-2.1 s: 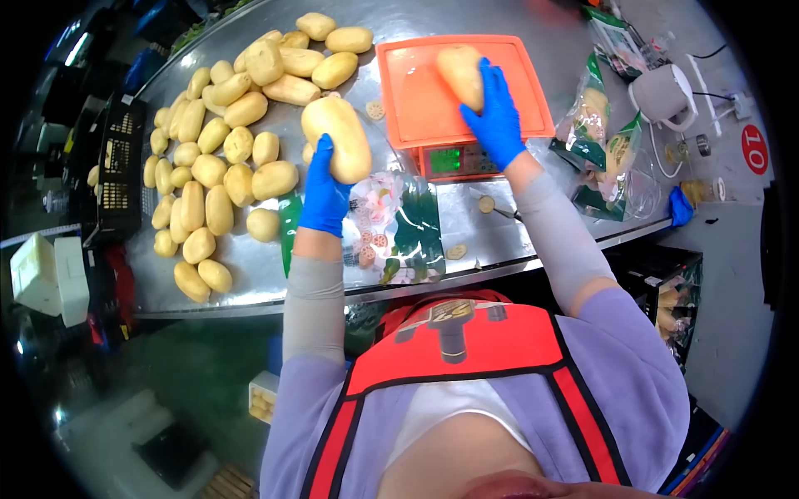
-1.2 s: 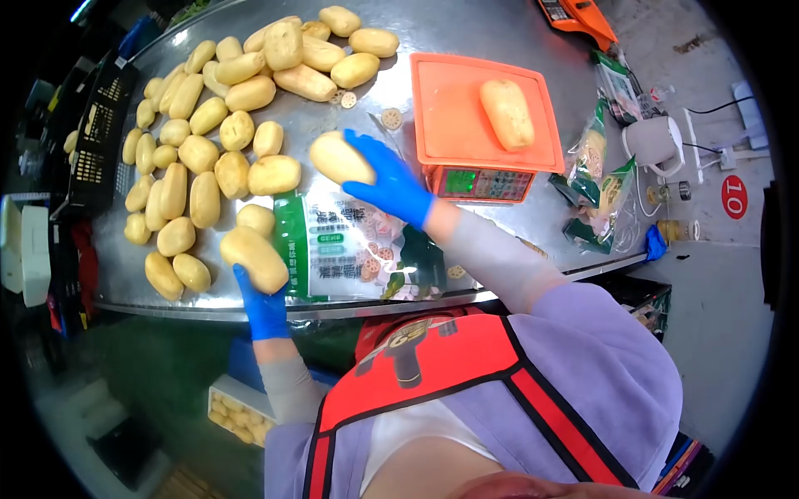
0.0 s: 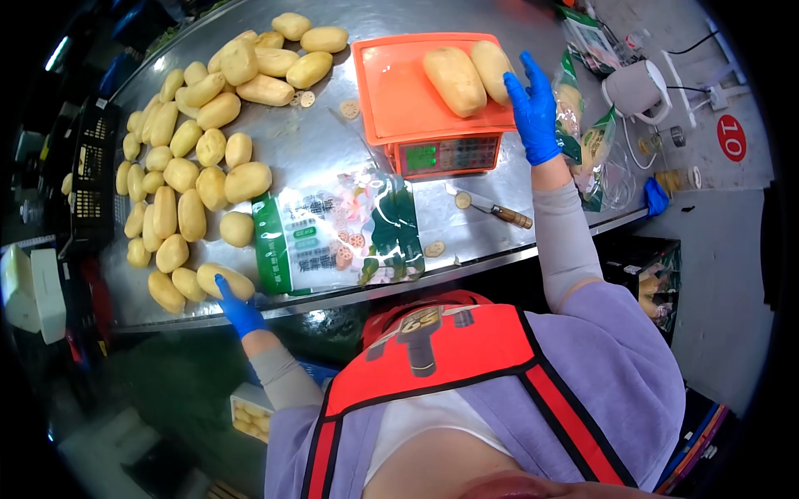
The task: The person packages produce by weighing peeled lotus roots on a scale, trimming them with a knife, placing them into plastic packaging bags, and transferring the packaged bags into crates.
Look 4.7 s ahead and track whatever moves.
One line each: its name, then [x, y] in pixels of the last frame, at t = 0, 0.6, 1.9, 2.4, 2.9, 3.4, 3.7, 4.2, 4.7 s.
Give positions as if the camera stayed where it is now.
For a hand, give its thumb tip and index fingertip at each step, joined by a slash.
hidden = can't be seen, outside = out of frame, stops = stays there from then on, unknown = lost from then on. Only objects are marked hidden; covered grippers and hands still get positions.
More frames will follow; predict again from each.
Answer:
peeled lotus root: [454, 81] [454, 81] [294, 143] [297, 149] stops
peeled lotus root: [494, 71] [482, 70] [482, 70] [482, 70] [482, 70] [482, 70] [482, 70] [482, 70] [477, 65]
peeled lotus root: [225, 282] [224, 267] [226, 257] stops
peeled lotus root: [188, 284] [188, 284] [182, 298] [227, 259] [278, 193] [432, 81] [439, 85] stops
left hand: [216, 276]/[221, 278] [234, 257]/[218, 272] [167, 318]/[178, 297] [187, 276]/[211, 252] [244, 187]/[209, 179] [290, 226]/[274, 214] [300, 245]/[296, 239] [377, 252]/[354, 236] [386, 243]/[375, 248]
right hand: [506, 78]/[523, 58] [491, 79]/[507, 59] [297, 162]/[296, 127] [241, 207]/[236, 220] [296, 198]/[295, 175] [431, 107]/[448, 68] [517, 101]/[534, 80] [502, 92]/[520, 66] [476, 87]/[495, 52]

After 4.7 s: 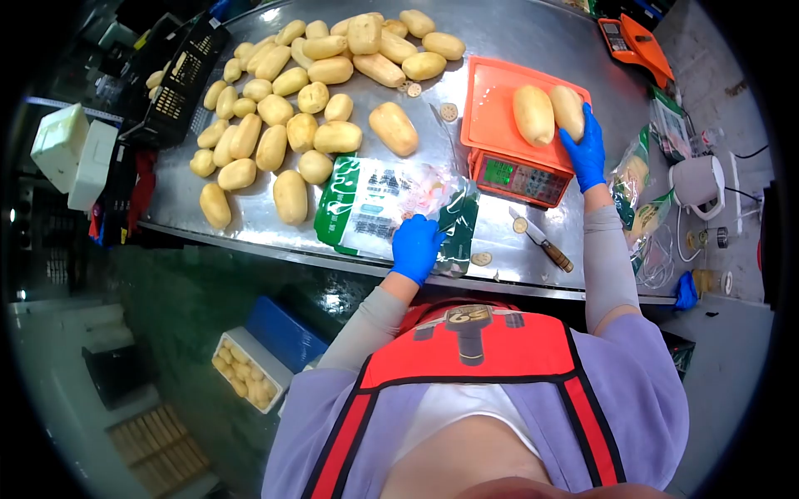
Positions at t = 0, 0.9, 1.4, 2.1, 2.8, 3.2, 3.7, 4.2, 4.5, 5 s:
peeled lotus root: [568, 111] [457, 233] [468, 219] [460, 235] [466, 209] [456, 223] [450, 188] [450, 221] [456, 227] [457, 219]
green printed plastic bag: [396, 212] [384, 207] [386, 205] [381, 204] [393, 195] [396, 210] [400, 215] [385, 204] stops
left hand: [443, 236]/[433, 236] [427, 222]/[426, 224] [432, 222]/[429, 218] [433, 226]/[429, 221] [444, 226]/[441, 221] [369, 188]/[371, 185] [404, 195]/[403, 187] [431, 223]/[428, 220] [428, 233]/[423, 229] [437, 229]/[434, 224]
right hand: [563, 129]/[586, 105] [466, 240]/[458, 220] [492, 223]/[470, 217] [469, 253]/[467, 215] [480, 202]/[456, 197] [475, 236]/[470, 206] [476, 201]/[461, 187] [463, 221]/[447, 218] [467, 227]/[459, 207] [460, 222]/[457, 201]

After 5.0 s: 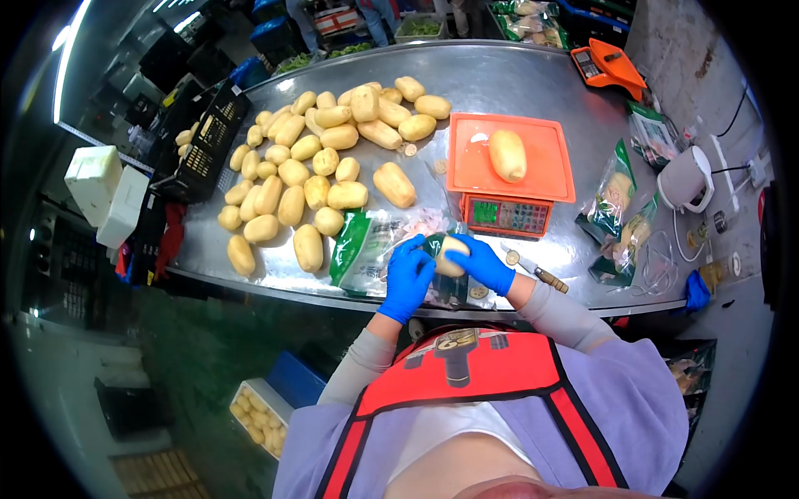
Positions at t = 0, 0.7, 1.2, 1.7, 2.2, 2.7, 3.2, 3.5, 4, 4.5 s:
peeled lotus root: [448, 254] [447, 230] [408, 251] [430, 256] [438, 252] [425, 255] [390, 246] [400, 228] [381, 236] [370, 239]
green printed plastic bag: [390, 252] [396, 249] [374, 252] [384, 246] [384, 245] [383, 244] [380, 245] [391, 233] [395, 244] [395, 249]
left hand: [430, 263]/[428, 260] [377, 235]/[376, 232] [398, 243]/[399, 232] [396, 248]/[397, 244] [434, 259]/[432, 256] [424, 252]/[422, 251] [434, 252]/[430, 247] [418, 262]/[410, 253] [402, 270]/[412, 272] [413, 277]/[420, 281]
right hand: [449, 254]/[448, 239] [474, 231]/[457, 220] [433, 248]/[414, 243] [447, 257]/[441, 251] [441, 257]/[440, 244] [426, 262]/[424, 257] [422, 243]/[411, 243] [417, 233]/[403, 235] [400, 251]/[389, 248] [401, 265]/[398, 259]

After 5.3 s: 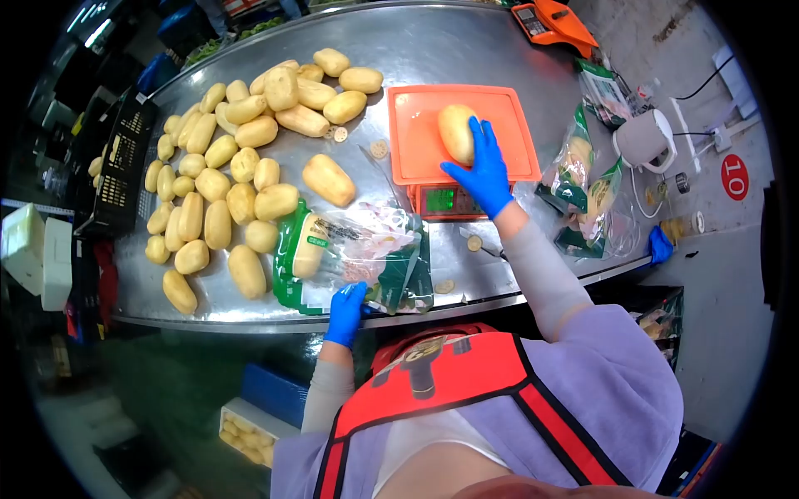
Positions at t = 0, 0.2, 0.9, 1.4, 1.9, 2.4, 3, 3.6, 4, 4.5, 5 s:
peeled lotus root: [458, 132] [470, 136] [405, 269] [360, 248] [362, 246] [325, 244] hidden hidden hidden hidden hidden
green printed plastic bag: [353, 258] [354, 257] [342, 261] [337, 254] [344, 255] [345, 250] [484, 349] [560, 478] hidden hidden hidden
left hand: [362, 284]/[368, 291] [363, 283]/[367, 288] [362, 282]/[370, 284] [368, 284]/[375, 288] [371, 289]/[379, 293] [360, 290]/[361, 296] [445, 358]/[467, 356] [528, 337]/[528, 337] [493, 301]/[494, 305] [321, 249]/[324, 245] [239, 143]/[230, 135]
right hand: [455, 158]/[478, 125] [496, 137]/[473, 137] [422, 258]/[404, 262] [383, 268]/[381, 264] [384, 265]/[374, 255] [364, 264]/[366, 258] [497, 346]/[523, 319] [548, 484]/[550, 486] [542, 473]/[548, 474] [597, 371]/[612, 371] [449, 282]/[459, 259]

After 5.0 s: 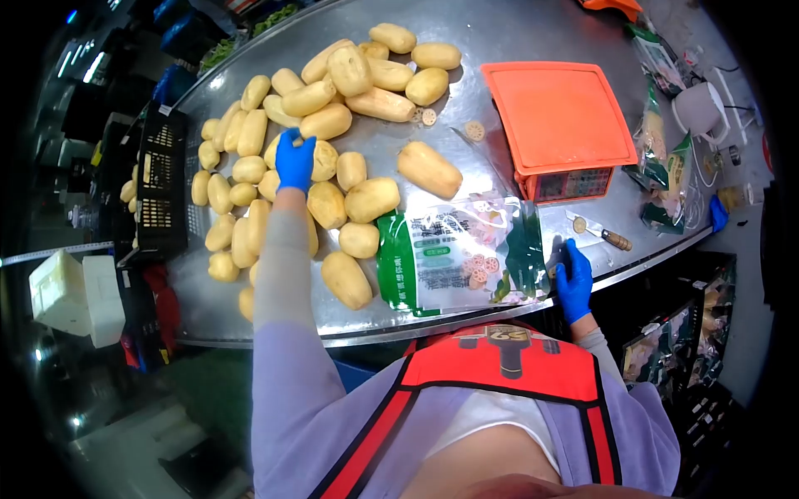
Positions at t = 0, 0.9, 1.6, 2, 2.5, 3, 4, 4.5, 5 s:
long peeled lotus root: [308, 99] [403, 141] [398, 129] stops
thick peeled lotus root: [350, 71] [350, 71] [357, 65] [402, 157] [388, 161] stops
long peeled lotus root: [252, 132] [252, 132] [252, 132] [252, 132] [252, 132] [253, 129] [315, 171] [468, 274] [573, 103]
left hand: [314, 138]/[299, 130] [407, 161]/[414, 123] [383, 79]/[338, 52] [401, 186]/[395, 126] [359, 145]/[348, 121] [265, 141]/[238, 135] [305, 205]/[286, 172] [464, 303]/[460, 244] [312, 270]/[288, 258]
right hand: [562, 268]/[570, 244] [560, 264]/[565, 243] [560, 264]/[565, 246] [557, 262]/[562, 245] [560, 264]/[565, 246] [560, 265]/[564, 246] [559, 254]/[560, 238] [482, 298]/[462, 245] [570, 119]/[592, 90]

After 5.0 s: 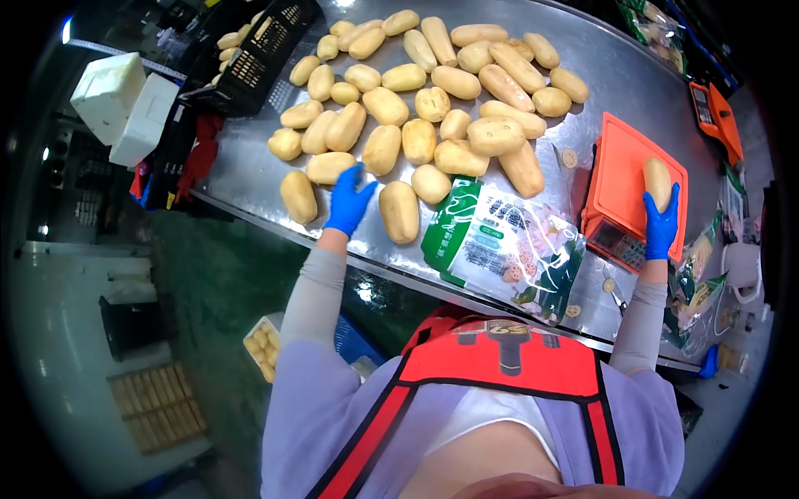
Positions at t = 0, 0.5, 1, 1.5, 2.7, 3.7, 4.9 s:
peeled lotus root: [399, 212] [399, 212] [399, 212] [399, 212] [398, 205] [363, 219] [363, 219]
peeled lotus root: [385, 106] [385, 106] [391, 88] [402, 107] [563, 178] [560, 164] [560, 164]
left hand: [377, 185]/[361, 164] [368, 108]/[385, 89] [395, 106]/[385, 74] [382, 97]/[395, 95] [416, 223]/[375, 193] [446, 190]/[437, 156] [424, 198]/[407, 165]
right hand: [648, 193]/[675, 183] [649, 206]/[679, 198] [640, 245]/[666, 236] [542, 246]/[547, 223] [569, 181]/[566, 177] [520, 251]/[532, 219] [502, 150]/[495, 111]

